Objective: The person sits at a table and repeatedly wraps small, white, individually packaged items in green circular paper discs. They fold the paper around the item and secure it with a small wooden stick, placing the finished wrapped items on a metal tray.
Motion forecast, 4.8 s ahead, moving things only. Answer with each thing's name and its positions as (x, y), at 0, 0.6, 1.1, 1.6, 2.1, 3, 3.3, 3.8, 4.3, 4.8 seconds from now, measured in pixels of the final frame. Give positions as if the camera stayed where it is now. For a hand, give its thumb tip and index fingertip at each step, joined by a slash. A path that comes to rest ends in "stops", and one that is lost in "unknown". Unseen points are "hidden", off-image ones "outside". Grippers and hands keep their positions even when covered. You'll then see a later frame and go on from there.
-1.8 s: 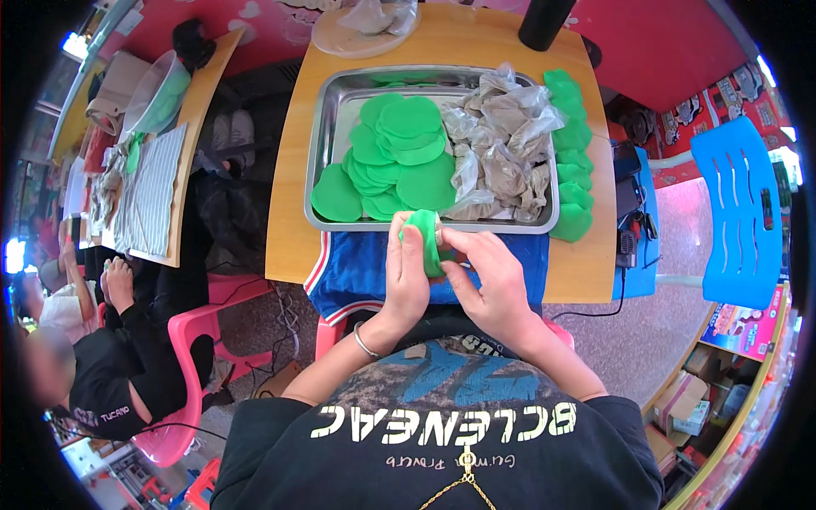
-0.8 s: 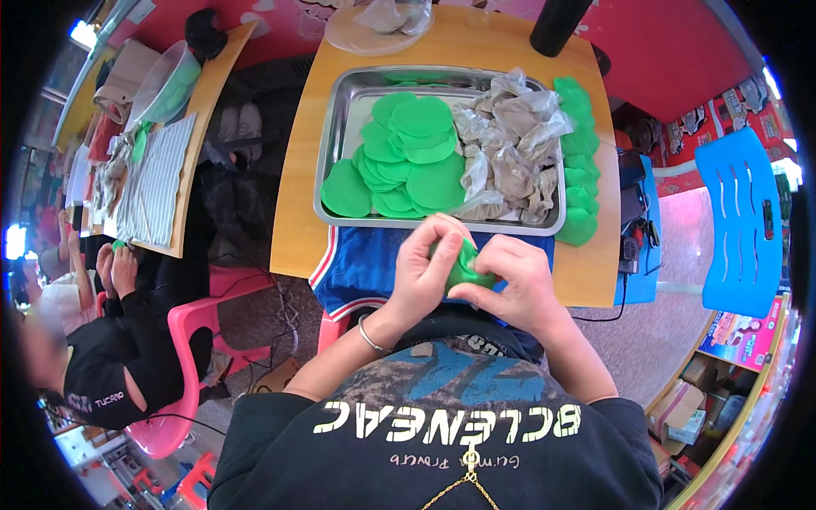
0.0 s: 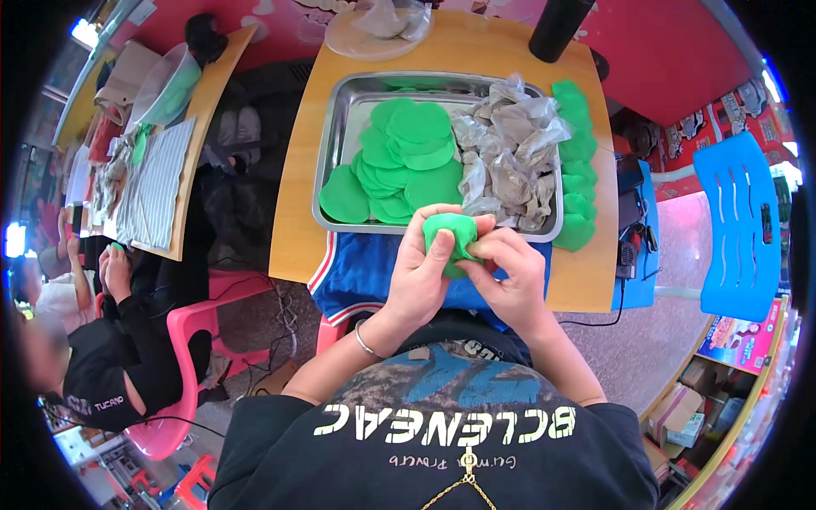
green filled fabric pouch: (450, 237) (450, 249) (468, 248) (467, 256) (480, 256) (572, 285) (582, 254) (576, 235) (583, 232) (583, 232)
green round fabric pouch: (344, 196) (344, 196) (344, 196) (344, 196) (344, 196) (344, 196) (344, 196) (344, 196) (347, 195) (371, 164)
left hand: (444, 226)/(458, 211) (446, 241)/(468, 221) (442, 234)/(457, 225) (451, 236)/(456, 230) (463, 244)/(463, 232) (532, 313)/(540, 291) (513, 298)/(522, 290) (419, 203)/(414, 176) (339, 199)/(321, 167) (346, 176)/(342, 175)
right hand: (462, 264)/(469, 250) (472, 266)/(486, 258) (468, 263)/(482, 250) (473, 256)/(501, 253) (479, 249)/(487, 241) (565, 283)/(568, 272) (569, 269)/(582, 237) (568, 251)/(581, 221) (577, 240)/(606, 205) (504, 239)/(515, 199)

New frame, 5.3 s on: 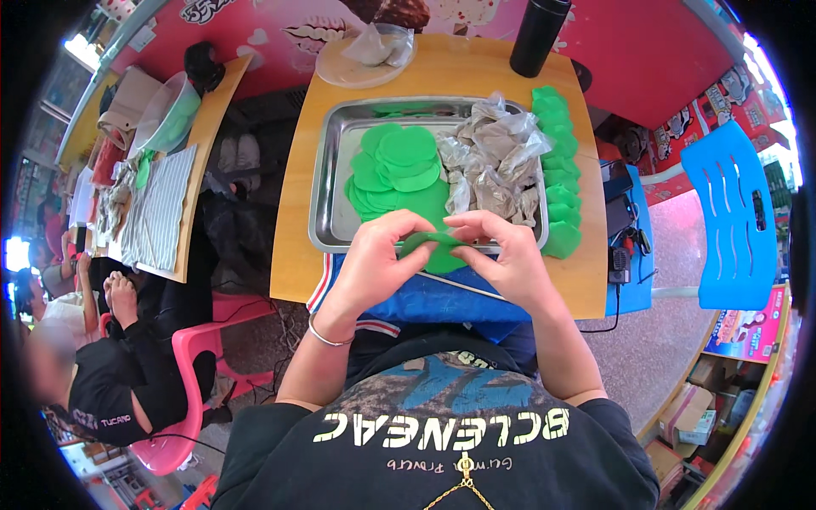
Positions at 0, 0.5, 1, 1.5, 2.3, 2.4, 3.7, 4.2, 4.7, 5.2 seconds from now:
green round fabric pouch: (436, 249) (447, 230) (471, 242) (465, 227) (473, 212) (471, 214) (455, 233) (461, 240) (452, 265) (444, 243)
left hand: (429, 245)/(430, 235) (462, 245)/(432, 230) (462, 242)/(450, 238) (459, 237)/(461, 221) (468, 237)/(466, 236) (469, 240)/(465, 239) (452, 229)/(445, 228) (452, 240)/(459, 242) (450, 273)/(453, 272) (441, 238)/(432, 227)
right hand: (460, 253)/(453, 220) (454, 245)/(464, 220) (473, 246)/(486, 241) (470, 238)/(483, 229) (490, 215)/(503, 199) (484, 218)/(496, 201) (470, 238)/(471, 223) (478, 223)/(482, 218) (463, 248)/(466, 236) (461, 251)/(467, 239)

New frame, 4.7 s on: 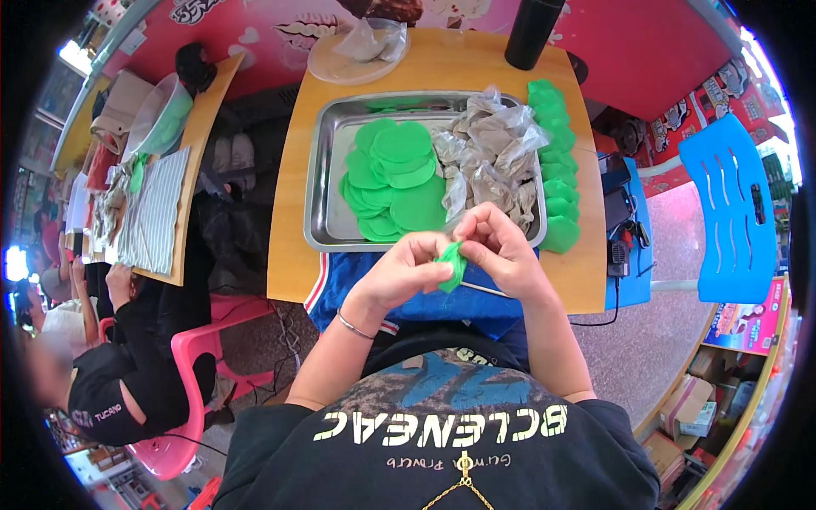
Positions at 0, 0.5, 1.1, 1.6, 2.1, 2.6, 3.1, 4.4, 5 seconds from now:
green round fabric pouch: (450, 264) (441, 242) (457, 242) (455, 224) (455, 227) (453, 243) (450, 238) (456, 267) (448, 258)
left hand: (448, 272)/(451, 271) (438, 236)/(429, 225) (443, 237)/(442, 241) (451, 237)/(455, 234) (444, 231)/(451, 226) (442, 232)/(450, 240) (432, 230)/(444, 226) (445, 236)/(445, 243) (432, 228)/(436, 243)
right hand: (460, 246)/(464, 234) (459, 249)/(465, 237) (473, 238)/(476, 223) (472, 236)/(478, 226) (471, 238)/(474, 228) (474, 237)/(476, 228) (469, 233)/(472, 227) (449, 255)/(470, 247) (499, 232)/(505, 228)

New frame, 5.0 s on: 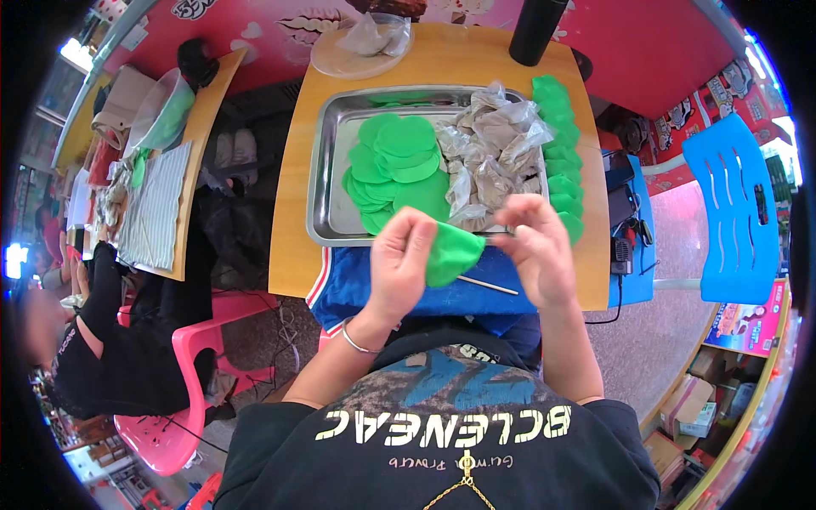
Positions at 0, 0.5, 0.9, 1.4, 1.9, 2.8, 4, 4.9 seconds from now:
green round fabric pouch: (451, 252) (461, 260) (455, 248) (451, 246) (443, 234) (451, 248) (445, 247) (456, 253)
thin wooden stick: (469, 280) (469, 280) (469, 280) (469, 280) (469, 280) hidden (485, 259) hidden
left hand: (435, 222)/(439, 238) (436, 225)/(443, 241) (419, 215)/(434, 230) (415, 214)/(428, 229) (420, 220)/(423, 221) (436, 250)/(446, 235) (439, 248)/(437, 219) (432, 241)/(421, 238)
right hand: (503, 227)/(509, 222) (484, 242)/(490, 232) (455, 274)/(467, 262) (463, 263)/(475, 257) (471, 271)/(475, 258) (490, 262)/(487, 248) (486, 269)/(482, 253) (480, 258)/(478, 226)

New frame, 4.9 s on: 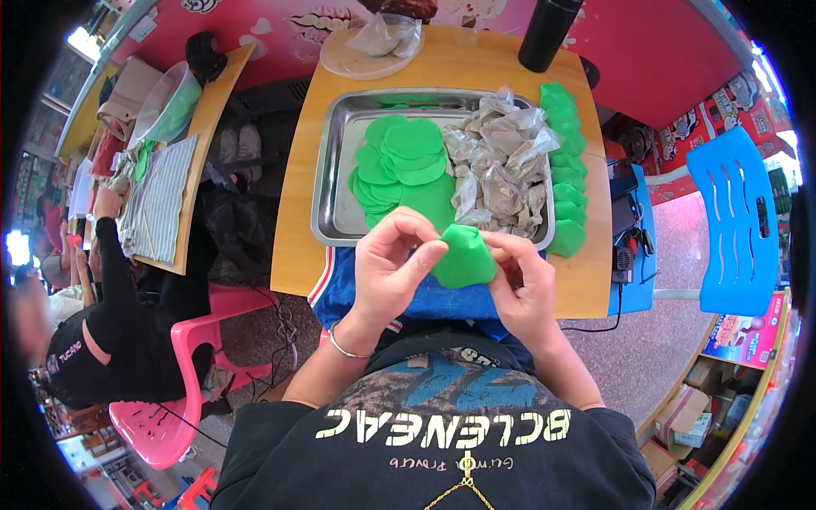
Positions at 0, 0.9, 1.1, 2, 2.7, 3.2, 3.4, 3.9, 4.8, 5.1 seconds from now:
green round fabric pouch: (463, 258) (456, 265) (453, 262) (492, 263) (496, 258) (488, 257) (491, 263) (474, 262) (462, 257) (463, 256)
left hand: (440, 244)/(428, 241) (447, 255)/(435, 251) (437, 250)/(424, 248) (459, 254)/(470, 234) (467, 262)/(472, 243) (467, 256)/(470, 235) (465, 264)/(470, 245) (464, 255)/(473, 233) (453, 237)/(459, 233) (438, 224)/(441, 223)
right hand: (485, 263)/(485, 231) (479, 271)/(484, 238) (486, 271)/(493, 232) (481, 270)/(484, 235) (493, 271)/(499, 244) (493, 265)/(504, 237) (491, 275)/(494, 247) (489, 266)/(492, 248) (490, 264)/(486, 244) (498, 268)/(492, 247)

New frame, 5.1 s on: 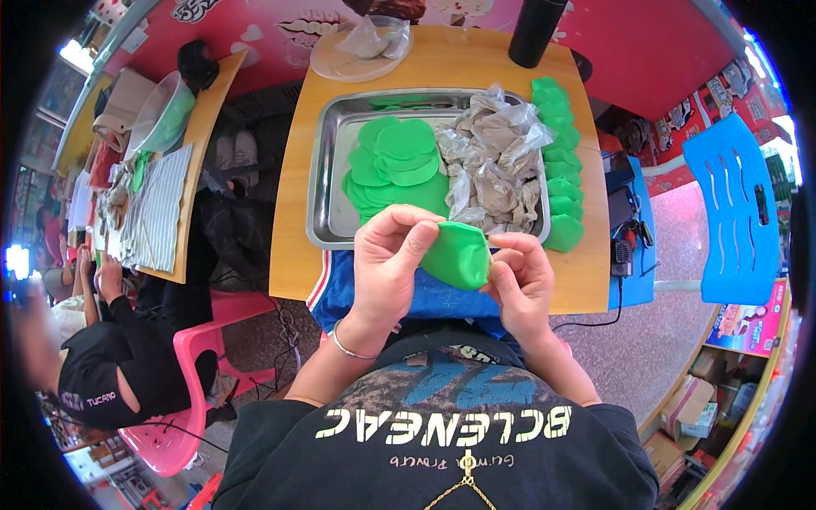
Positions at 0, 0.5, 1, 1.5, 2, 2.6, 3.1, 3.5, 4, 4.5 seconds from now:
green round fabric pouch: (455, 255) (243, 478) (294, 423) (348, 361) (450, 273) (447, 273) (448, 255) (449, 254) (450, 246) (453, 253)
thin wooden stick: (492, 249) (462, 271) (476, 281) stops
small plastic bag of beige filling: (496, 193) (496, 193) (492, 193) (510, 187) (503, 221) (490, 231) (492, 225) (503, 217) (503, 216) (483, 223)
left hand: (429, 224)/(433, 223) (231, 388)/(293, 415) (186, 504)/outside (292, 254)/(335, 287) (468, 235)/(472, 221) (463, 232)/(469, 225) (453, 238)/(449, 213) (439, 231)/(436, 228) (445, 233)/(437, 227) (457, 236)/(449, 237)
right hand: (492, 266)/(486, 246) (468, 287)/(450, 266) (489, 217)/(490, 183) (539, 178)/(527, 159) (514, 206)/(520, 199) (500, 211)/(503, 220) (522, 215)/(492, 198) (498, 227)/(491, 210) (492, 233)/(492, 208) (475, 252)/(475, 233)

